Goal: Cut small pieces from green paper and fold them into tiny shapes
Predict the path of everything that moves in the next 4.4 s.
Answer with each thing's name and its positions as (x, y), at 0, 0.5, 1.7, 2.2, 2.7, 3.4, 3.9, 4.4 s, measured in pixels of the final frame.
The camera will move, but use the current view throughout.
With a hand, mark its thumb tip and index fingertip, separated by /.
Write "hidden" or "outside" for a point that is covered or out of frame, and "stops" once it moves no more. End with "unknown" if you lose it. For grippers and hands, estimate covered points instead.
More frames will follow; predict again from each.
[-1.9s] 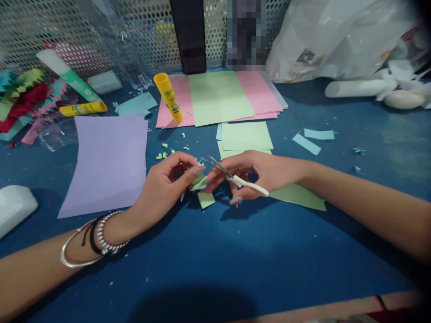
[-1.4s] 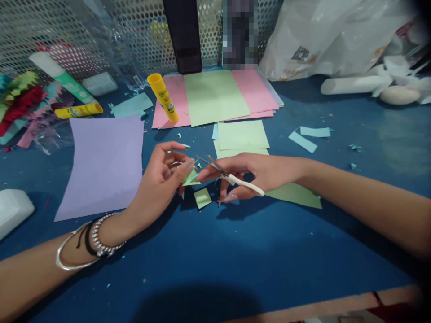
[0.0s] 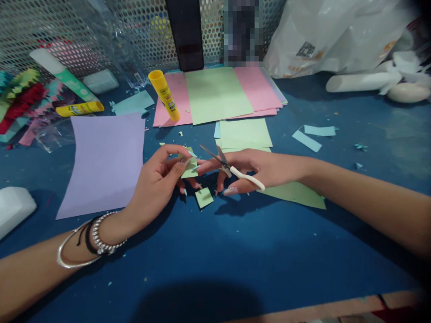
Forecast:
white-handled scissors: (232, 170) (237, 175) (238, 183) (237, 183) (236, 183) (234, 184) (239, 184) (257, 201)
small green paper piece: (190, 167) (192, 161) (206, 174) (208, 174) (208, 173) (209, 175) (199, 164) (199, 168)
small green paper square: hidden hidden hidden hidden hidden hidden (207, 182) (198, 181)
left hand: (191, 161)/(191, 157) (203, 173)/(200, 142) (212, 191)/(217, 156) (214, 192)/(219, 158) (215, 192)/(220, 157) (216, 193)/(221, 159) (207, 175)/(212, 148) (197, 168)/(210, 154)
right hand: (229, 195)/(198, 171) (242, 201)/(214, 184) (239, 206)/(236, 201) (241, 204)/(235, 201) (241, 204)/(235, 200) (237, 208)/(233, 200) (249, 211)/(235, 202) (292, 193)/(220, 183)

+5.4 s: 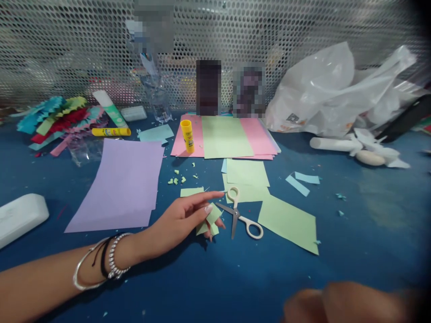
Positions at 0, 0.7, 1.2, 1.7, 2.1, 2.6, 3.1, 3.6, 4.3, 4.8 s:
small green paper piece: (213, 214) (210, 199) (210, 200) (213, 198) stops
left hand: (212, 206)/(223, 194) (207, 197)/(213, 186) (208, 191)/(211, 189) (210, 197)/(214, 190) (218, 209)/(216, 187) (217, 204)/(215, 184) (218, 205)/(214, 185) (217, 203)/(216, 186) (214, 201)/(212, 186) (212, 200)/(210, 184)

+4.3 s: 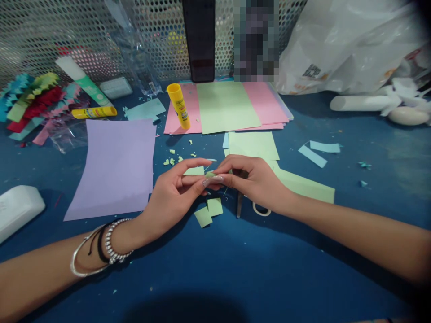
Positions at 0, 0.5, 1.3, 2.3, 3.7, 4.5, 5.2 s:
small green paper piece: (211, 177) (213, 178) (212, 176) (212, 196) (213, 197) (213, 188) (216, 194)
left hand: (213, 180)/(211, 164) (211, 179)/(208, 162) (211, 179)/(211, 176) (211, 189)/(209, 177) (209, 187)/(204, 203) (208, 184)/(199, 202) (210, 188)/(201, 206)
right hand: (216, 177)/(214, 181) (218, 178)/(213, 177) (217, 177)/(223, 182) (213, 204)/(218, 194) (214, 206)/(217, 205) (214, 196)/(216, 191) (215, 199)/(216, 202)

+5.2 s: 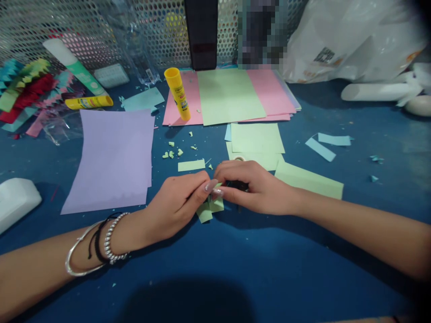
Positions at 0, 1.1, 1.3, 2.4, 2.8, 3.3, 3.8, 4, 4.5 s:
small green paper piece: (217, 188) (213, 180) (213, 192) (214, 193) (215, 184) (214, 182) (217, 196) (219, 195) (217, 193)
left hand: (211, 182)/(201, 200) (210, 174)/(203, 200) (209, 175)/(209, 200) (214, 182)/(209, 198) (216, 178)/(214, 190) (213, 178)/(213, 183) (214, 194)/(214, 197) (211, 195)/(215, 199) (213, 193)/(215, 202)
right hand: (216, 193)/(217, 197) (217, 186)/(222, 185) (220, 193)/(230, 196) (223, 194)/(220, 194) (226, 186)/(222, 186) (216, 185)/(223, 178) (222, 190)/(226, 197) (224, 193)/(228, 201) (223, 191)/(231, 206)

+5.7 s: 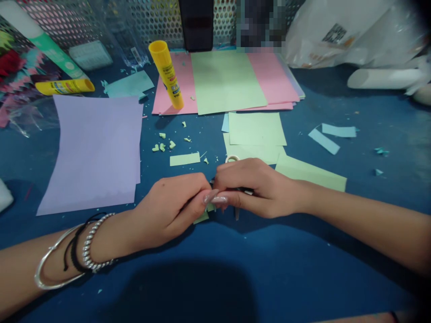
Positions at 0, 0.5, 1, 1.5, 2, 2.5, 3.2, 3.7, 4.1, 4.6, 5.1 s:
white-handled scissors: (238, 191) (238, 191) (238, 191) (238, 191) (238, 191) (238, 191) (238, 191) (238, 191) (242, 192) (237, 204) (263, 197)
small green paper piece: (211, 203) (213, 204) (211, 202) (209, 198) (211, 193) (212, 201) hidden hidden hidden (179, 166) (183, 164)
small green paper square: (211, 212) (211, 212) (211, 212) (211, 212) (211, 212) (211, 212) (211, 212) (211, 212) (212, 220) (206, 190) (211, 192)
small green paper square: (201, 217) (201, 217) (201, 217) (201, 217) (201, 217) (201, 217) (201, 217) (201, 217) (201, 217) (196, 194) (200, 191)
left hand: (209, 190)/(205, 209) (207, 193)/(205, 208) (208, 191)/(194, 207) (201, 187)/(199, 201) (204, 189)/(203, 201) (208, 196)/(200, 210) (202, 200)/(190, 219) (198, 198)/(189, 216) (196, 186)/(189, 206) (169, 162)/(174, 186) unknown
right hand: (219, 198)/(224, 208) (219, 201)/(219, 206) (217, 202)/(232, 204) (214, 210)/(214, 199) (216, 199)/(218, 198) (217, 207)/(218, 204) (260, 191)/(229, 175) (268, 186)/(230, 179) (262, 185)/(238, 182) (257, 208)/(241, 202) (279, 226)/(260, 225)

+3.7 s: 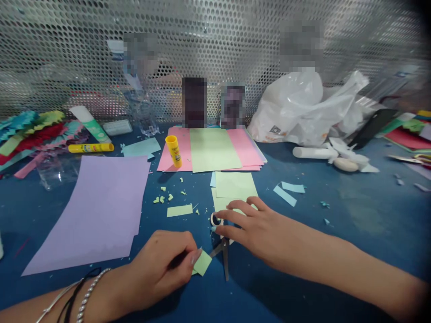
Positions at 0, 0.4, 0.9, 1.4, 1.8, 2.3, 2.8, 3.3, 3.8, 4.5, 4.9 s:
white-handled scissors: (225, 241) (228, 241) (223, 253) (237, 246) (247, 272) (230, 251) (223, 239) (221, 242) stops
small green paper piece: hidden hidden (180, 220) (183, 218) (186, 217) (195, 235) (190, 218) (197, 228) (197, 229) stops
small green paper square: (202, 262) (204, 269) (200, 241) (204, 242) (197, 242) stops
small green paper square: (193, 270) (193, 270) (191, 244) (195, 242) (195, 226) (195, 226) (195, 226) hidden hidden hidden hidden
left hand: (194, 248)/(185, 266) (192, 237)/(185, 256) (174, 217)/(175, 237) unknown
right hand: (248, 236)/(218, 229) (243, 235)/(225, 232) (241, 258)/(228, 251) (250, 271)/(242, 274) (267, 319)/(261, 299) (244, 271)/(242, 276) (232, 259)/(233, 265) (237, 265)/(233, 268) (232, 273)/(233, 266) stops

